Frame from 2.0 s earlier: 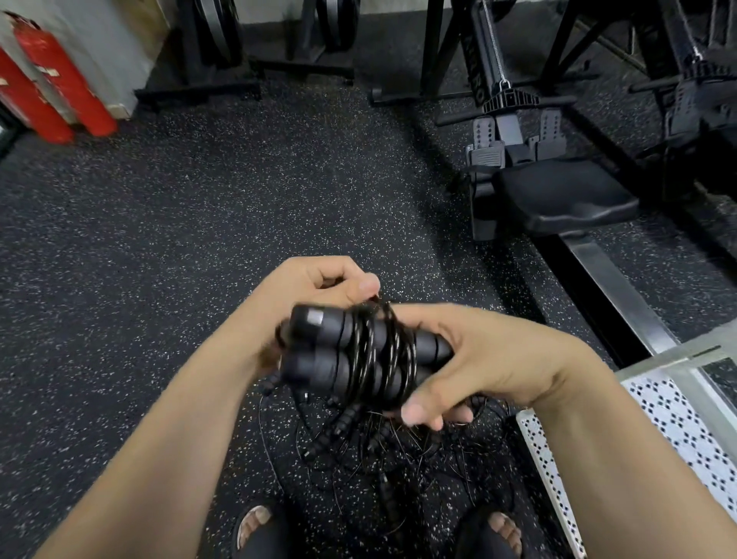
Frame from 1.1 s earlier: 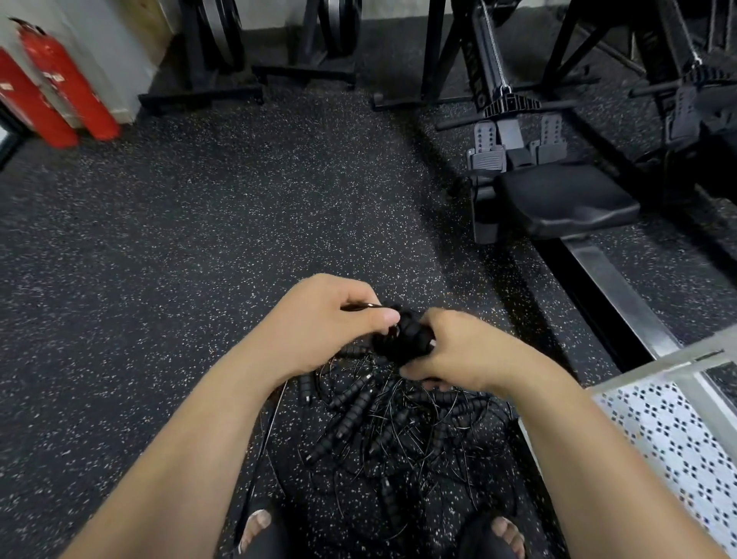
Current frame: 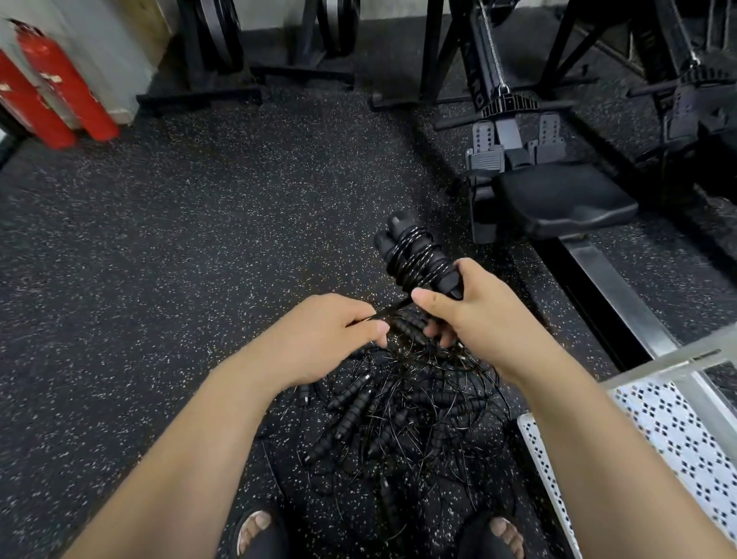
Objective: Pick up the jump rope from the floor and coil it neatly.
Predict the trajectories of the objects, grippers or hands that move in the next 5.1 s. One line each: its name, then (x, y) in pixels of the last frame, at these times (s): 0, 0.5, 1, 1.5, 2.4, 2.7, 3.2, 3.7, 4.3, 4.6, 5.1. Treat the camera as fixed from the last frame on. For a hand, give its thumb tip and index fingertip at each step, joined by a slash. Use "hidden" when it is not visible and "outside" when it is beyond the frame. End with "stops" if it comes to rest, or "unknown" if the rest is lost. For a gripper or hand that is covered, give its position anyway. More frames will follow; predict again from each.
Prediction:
black jump rope with foam handles: (419, 263) (375, 363) (353, 293) (389, 275) (418, 241) (418, 244) (397, 239) (387, 237) (398, 240) (444, 234) hidden
left hand: (386, 322)/(381, 348) (374, 321)/(353, 329) (345, 290)/(362, 307) (387, 331)/(402, 322) (393, 303)/(403, 300) (396, 310)/(399, 291) (378, 300)/(393, 288) (344, 273)/(360, 261) (370, 250)/(366, 226) (418, 245)/(416, 217) unknown
right hand: (422, 294)/(438, 291) (403, 396)/(403, 373) (397, 344)/(369, 322) (395, 341)/(393, 301) (401, 280)/(422, 269) (400, 279)/(439, 272) (386, 286)/(421, 268) (378, 286)/(411, 272) (373, 286)/(415, 277) (416, 291)/(485, 248) unknown

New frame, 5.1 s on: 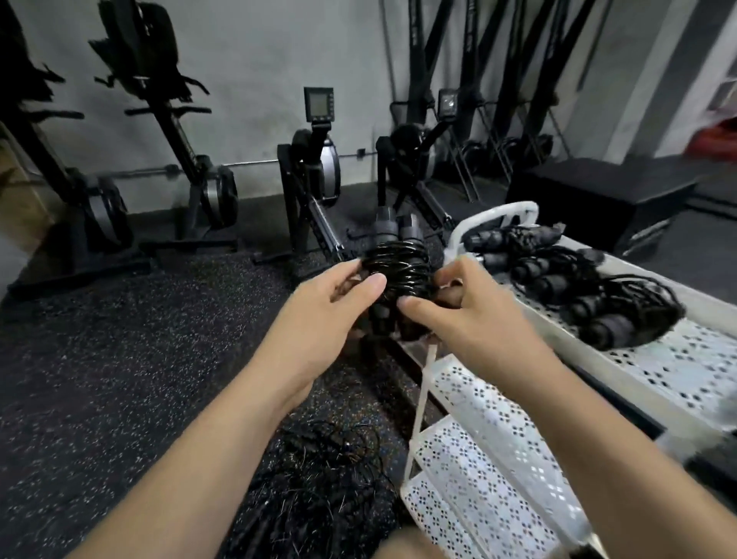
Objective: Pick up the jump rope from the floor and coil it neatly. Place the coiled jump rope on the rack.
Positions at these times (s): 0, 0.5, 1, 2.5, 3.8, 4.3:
black jump rope with foam handles: (398, 271) (683, 257) outside outside hidden hidden
left hand: (386, 271)/(385, 258) (647, 240)/(648, 246) outside/(732, 306) (480, 359)/(486, 365) outside outside
right hand: (398, 294)/(433, 286) (702, 287)/(720, 304) outside (539, 300)/(529, 293) (349, 555)/outside outside

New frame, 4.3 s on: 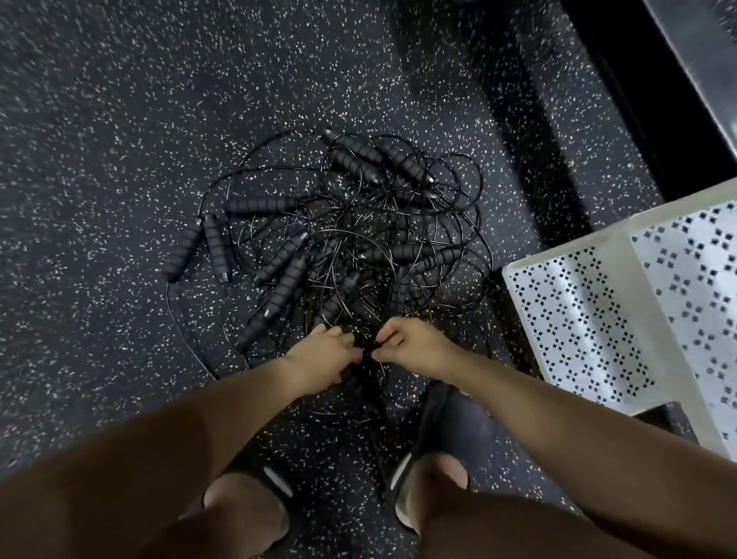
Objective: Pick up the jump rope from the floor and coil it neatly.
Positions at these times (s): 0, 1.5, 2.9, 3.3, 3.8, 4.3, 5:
black jump rope with foam handles: (359, 376) outside hidden hidden hidden hidden hidden
left hand: (338, 375)/(358, 358) (88, 235)/(70, 77) unknown
right hand: (371, 357)/(379, 344) (120, 249)/(162, 194) outside outside unknown

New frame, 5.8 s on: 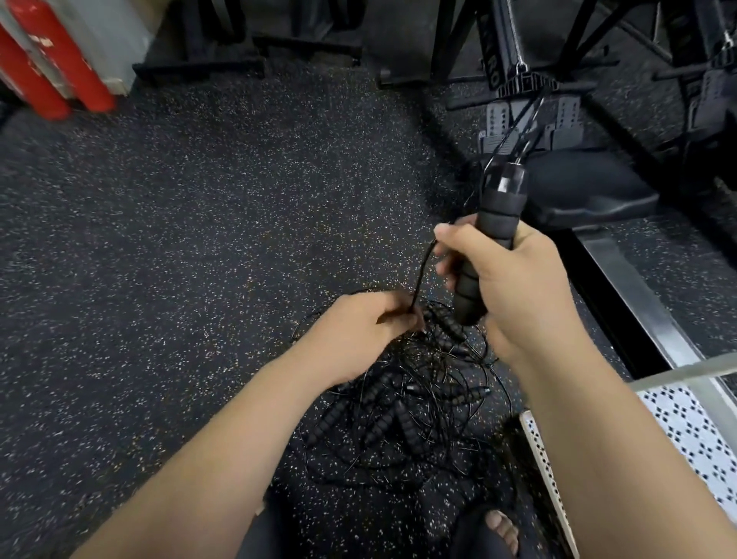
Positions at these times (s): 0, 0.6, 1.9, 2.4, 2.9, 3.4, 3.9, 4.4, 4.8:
black jump rope with foam handles: (489, 240) (388, 300) (442, 282) (380, 329) (457, 261) (496, 252) (398, 308) (423, 283) (389, 313)
left hand: (415, 315)/(426, 317) (339, 219)/(360, 224) (375, 247)/(396, 269) (303, 208)/(327, 226) (374, 238)/(418, 285) (421, 305)/(426, 324) (334, 223)/(349, 228) (333, 214)/(350, 223) (351, 214)/(362, 227)
right hand: (443, 233)/(453, 234) (358, 317)/(359, 313) (404, 287)/(397, 267) (344, 348)/(342, 332) (405, 257)/(410, 238) (451, 233)/(457, 224) (348, 308)/(355, 299) (387, 292)/(375, 262) (340, 317)/(345, 311)

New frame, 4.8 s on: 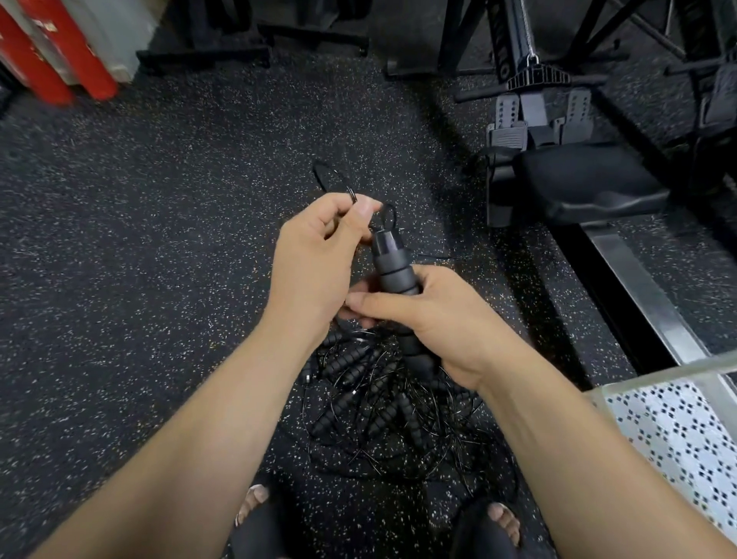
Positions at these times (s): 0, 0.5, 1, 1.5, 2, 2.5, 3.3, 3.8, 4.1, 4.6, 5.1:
black jump rope with foam handles: (403, 302) (434, 277) (512, 243) (421, 296) (415, 293) (490, 248) (426, 306) (471, 258) (504, 244) (448, 287) (441, 278)
left hand: (367, 200)/(377, 214) (375, 223)/(410, 266) (426, 317)/(427, 341) (356, 226)/(374, 242) (330, 214)/(347, 240) (448, 349)/(460, 340) (354, 227)/(364, 233) (393, 292)/(412, 286) (431, 357)/(459, 354) (385, 257)/(397, 267) (350, 238)/(368, 244)
right hand: (355, 304)/(358, 299) (384, 275)/(386, 265) (474, 213)/(478, 211) (383, 310)/(377, 287) (369, 303)/(372, 287) (442, 232)/(445, 216) (393, 329)/(376, 306) (419, 251)/(419, 235) (457, 221)/(467, 207) (413, 300)/(401, 274) (394, 290)/(401, 269)

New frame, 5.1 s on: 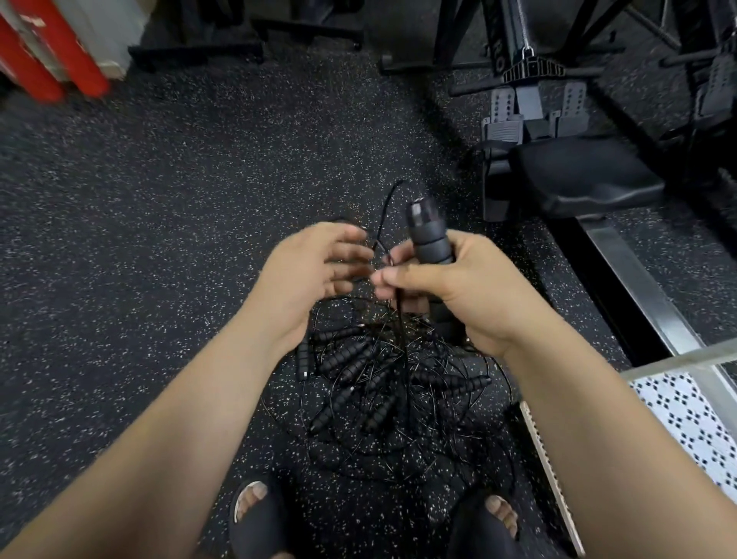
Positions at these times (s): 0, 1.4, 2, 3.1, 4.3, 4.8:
black jump rope with foam handles: (435, 272) (407, 302) (440, 261) (426, 298) (373, 253) (376, 272)
left hand: (344, 232)/(362, 238) (343, 213)/(356, 217) (374, 258)/(400, 279) (402, 317)/(404, 268) (361, 233)/(362, 213) (308, 178)/(316, 192)
right hand: (388, 284)/(395, 263) (372, 312)/(367, 300) (389, 268)/(388, 253) (419, 224)/(423, 240) (363, 255)/(382, 192) (369, 313)/(372, 284)

